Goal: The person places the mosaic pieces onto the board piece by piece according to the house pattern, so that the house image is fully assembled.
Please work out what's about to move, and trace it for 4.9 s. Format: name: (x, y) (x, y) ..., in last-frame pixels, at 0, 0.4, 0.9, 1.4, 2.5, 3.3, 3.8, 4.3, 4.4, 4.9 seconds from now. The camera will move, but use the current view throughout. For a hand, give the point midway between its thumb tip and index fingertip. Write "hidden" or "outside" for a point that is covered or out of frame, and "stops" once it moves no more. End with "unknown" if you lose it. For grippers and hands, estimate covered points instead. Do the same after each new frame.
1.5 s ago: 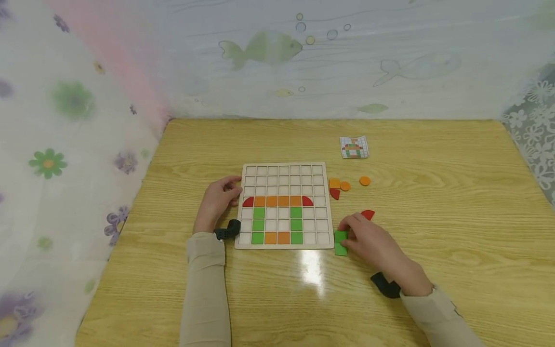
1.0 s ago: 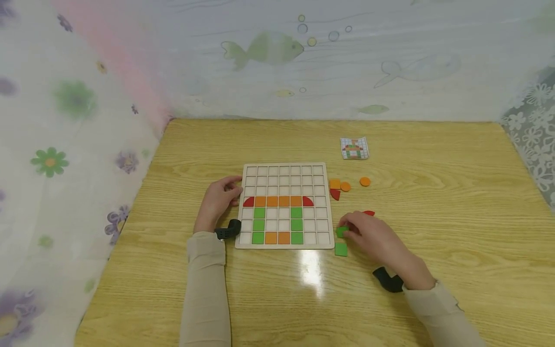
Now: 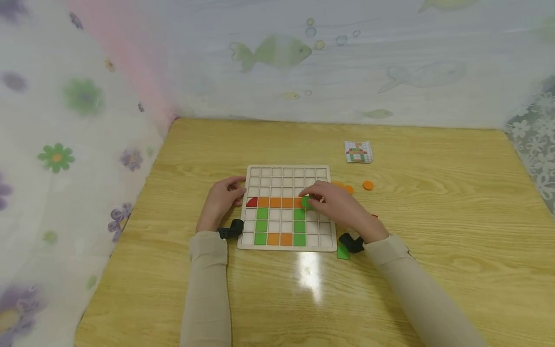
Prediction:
green square tile: (306, 202) (289, 194) (278, 189) stops
green square tile: (343, 253) (343, 253) (343, 253) (343, 253) (343, 253) (343, 253) (344, 251) (344, 250) (344, 251) (346, 238)
right hand: (301, 200) (284, 189) (275, 186) (274, 188) (294, 196) (329, 234) (338, 249) (342, 252) (342, 251) (341, 238)

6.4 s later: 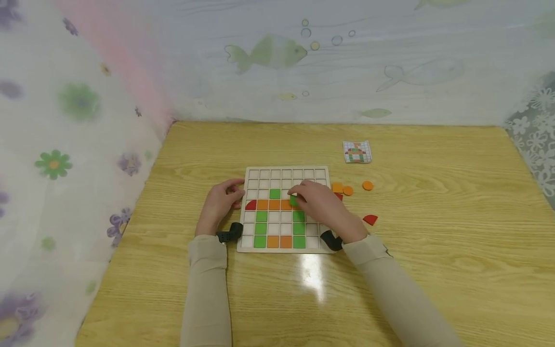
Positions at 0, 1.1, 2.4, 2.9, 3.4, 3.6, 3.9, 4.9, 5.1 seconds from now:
red quarter-circle tile: (370, 220) (370, 220) (370, 220) (370, 220) (370, 220) (372, 218) (372, 219) (364, 215) (354, 211)
right hand: (290, 198) (283, 189) (310, 199) (336, 209) (362, 219) (368, 219) (369, 220) (358, 217) (348, 214)

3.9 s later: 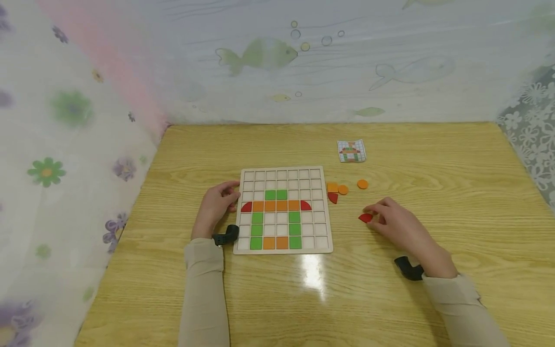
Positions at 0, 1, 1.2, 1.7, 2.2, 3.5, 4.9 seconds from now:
red quarter-circle tile: (366, 218) (358, 214) (348, 211) (317, 197) (296, 191) (292, 194) (292, 194)
right hand: (363, 218) (353, 216) (343, 213) (314, 200) (293, 191) (293, 187) (331, 192)

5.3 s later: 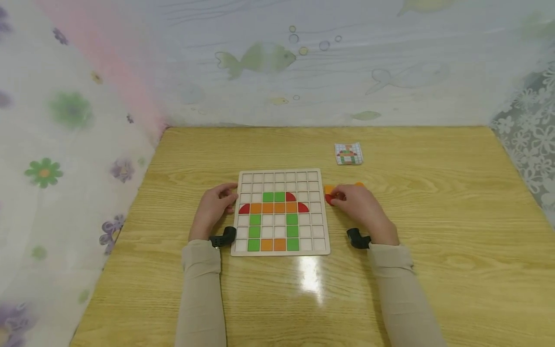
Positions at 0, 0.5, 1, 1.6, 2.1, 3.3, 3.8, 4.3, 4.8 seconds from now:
red quarter-circle tile: (330, 199) (329, 201) (329, 201) (316, 203) (294, 198) (256, 197) stops
right hand: (328, 200) (327, 204) (324, 204) (311, 201) (289, 197) (253, 194) (253, 197) (254, 191) (272, 185)

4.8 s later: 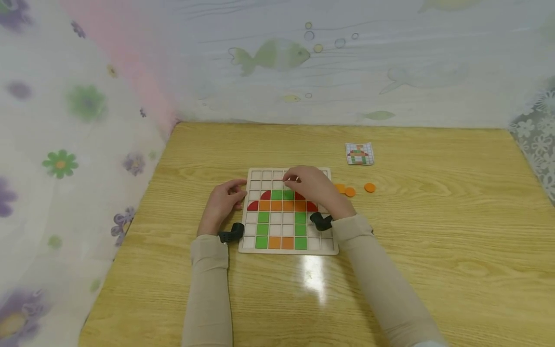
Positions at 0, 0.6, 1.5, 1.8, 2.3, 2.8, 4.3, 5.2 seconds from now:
orange square tile: (340, 188) hidden hidden (338, 187) (339, 188) (334, 182) (290, 182) (288, 185)
right hand: (282, 183) (307, 178) (327, 181) (334, 184) (334, 188) (330, 180) (286, 179) (285, 177)

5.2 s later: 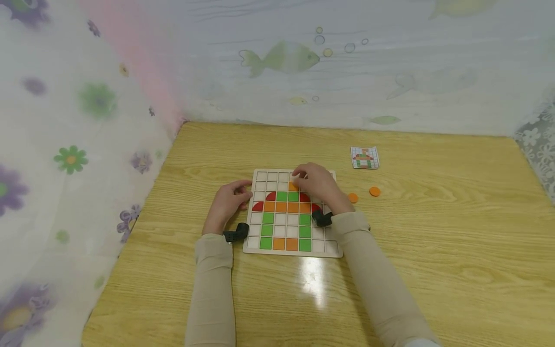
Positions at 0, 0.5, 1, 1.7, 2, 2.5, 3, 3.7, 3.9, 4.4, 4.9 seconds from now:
orange round tile: (375, 191) (375, 191) (375, 191) (375, 191) (375, 191) (376, 190) (377, 191) (367, 187) (354, 186) (326, 185) (305, 178)
right hand: (291, 179) (307, 180) (338, 181) (364, 181) (372, 184) (374, 190) (373, 190) (363, 185) (352, 184) (322, 182) (302, 175)

